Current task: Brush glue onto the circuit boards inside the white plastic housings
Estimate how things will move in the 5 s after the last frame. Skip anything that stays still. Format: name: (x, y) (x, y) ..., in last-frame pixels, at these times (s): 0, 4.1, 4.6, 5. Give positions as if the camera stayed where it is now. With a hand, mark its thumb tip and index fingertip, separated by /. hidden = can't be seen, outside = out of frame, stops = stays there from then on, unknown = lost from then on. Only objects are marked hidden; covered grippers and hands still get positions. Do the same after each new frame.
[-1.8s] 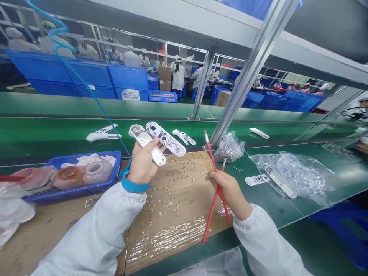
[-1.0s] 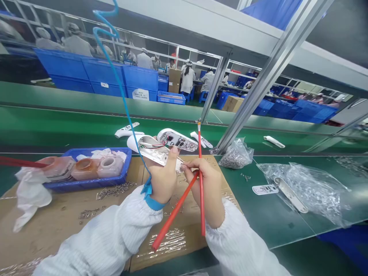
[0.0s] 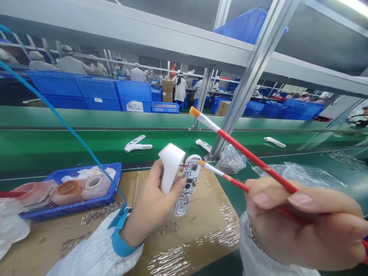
pair of red-handled brushes: (279, 188) (297, 179) (207, 199) (202, 200)
white housing with circuit board: (180, 176) (170, 148) stops
white housing with circuit board: (137, 144) (158, 138) (146, 145) (146, 146)
left hand: (184, 177)/(176, 160) (164, 134)/(162, 132) (146, 137)/(144, 134) (146, 138)/(146, 135)
right hand: (355, 226)/(295, 202) (275, 157)/(259, 150) (198, 189)/(198, 193) (195, 193)/(196, 196)

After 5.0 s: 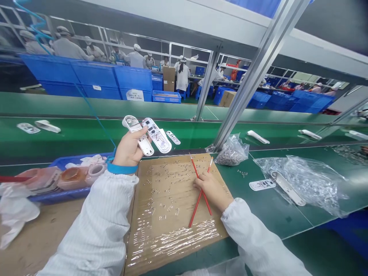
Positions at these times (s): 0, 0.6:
pair of red-handled brushes: (202, 189) (232, 179)
white housing with circuit board: (147, 136) (159, 140)
left hand: (147, 127)/(146, 124) (165, 136)/(155, 130)
right hand: (195, 182)/(197, 186) (215, 162)/(213, 160)

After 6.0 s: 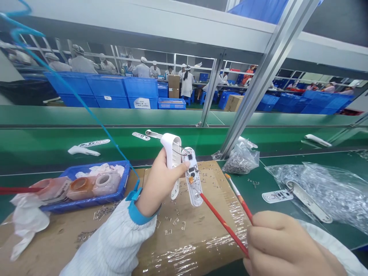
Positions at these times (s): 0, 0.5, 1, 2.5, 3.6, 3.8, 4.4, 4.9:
pair of red-handled brushes: hidden hidden (323, 165) (236, 175) (242, 209) (262, 209) (212, 193) (196, 199)
white housing with circuit board: (183, 169) (180, 152) (221, 139) stops
white housing with circuit board: (147, 135) (147, 135) (167, 131) hidden (205, 174) (204, 175) (158, 174) (142, 164)
left hand: (189, 161)/(180, 149) (183, 145)/(181, 144) (180, 136)/(178, 133) (223, 175)/(217, 168) (194, 158)/(190, 152) (194, 159)/(189, 154) (179, 157)/(171, 153) (167, 151)/(161, 145)

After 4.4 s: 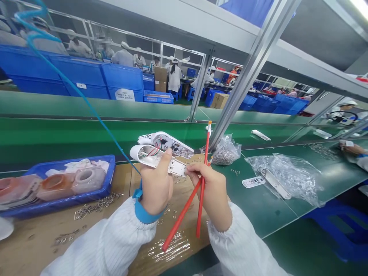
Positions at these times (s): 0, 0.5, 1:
pair of red-handled brushes: (202, 181) (188, 187) (273, 174)
white housing with circuit board: (163, 153) (156, 150) (165, 152)
left hand: (172, 148)/(163, 144) (159, 143)/(152, 137) (173, 143)/(163, 138)
right hand: (191, 171)/(187, 172) (181, 174)/(176, 170) (296, 181)/(262, 161)

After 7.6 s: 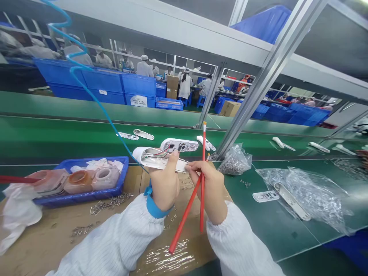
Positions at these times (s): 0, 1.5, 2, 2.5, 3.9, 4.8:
pair of red-handled brushes: (201, 179) (296, 183) (293, 195) (260, 208) (304, 162) (252, 164)
white housing with circuit board: (167, 154) (189, 168) (187, 167) (182, 163) (184, 137) (184, 137)
white housing with circuit board: (136, 135) (136, 135) (136, 135) (136, 135) (188, 134) (229, 129)
left hand: (178, 150)/(165, 149) (194, 168)/(184, 154) (194, 167)/(185, 153) (189, 155)/(178, 145) (188, 137)/(188, 131) (211, 119)/(200, 115)
right hand: (191, 168)/(190, 170) (359, 202)/(299, 198) (303, 198)/(297, 197) (288, 235)/(270, 229) (306, 167)/(307, 158) (243, 151)/(245, 156)

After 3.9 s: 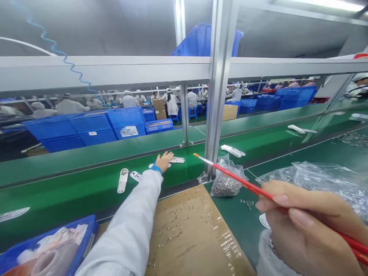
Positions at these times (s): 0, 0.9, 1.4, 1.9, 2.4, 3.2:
pair of red-handled brushes: (279, 202) (222, 207) (219, 232) (200, 223) (201, 230) (196, 224)
white housing with circuit board: (171, 159) (173, 169) (166, 262) (169, 226) (130, 200) (135, 206)
left hand: (173, 161)/(172, 154) (153, 161)/(141, 157) outside/(153, 254) (179, 225)/(180, 202) (130, 192)/(130, 183) (133, 197)/(134, 186)
right hand: (287, 208)/(278, 200) (206, 191)/(212, 195) (195, 212)/(214, 229) (186, 211)/(198, 220) (193, 216)/(191, 221) (187, 220)/(189, 221)

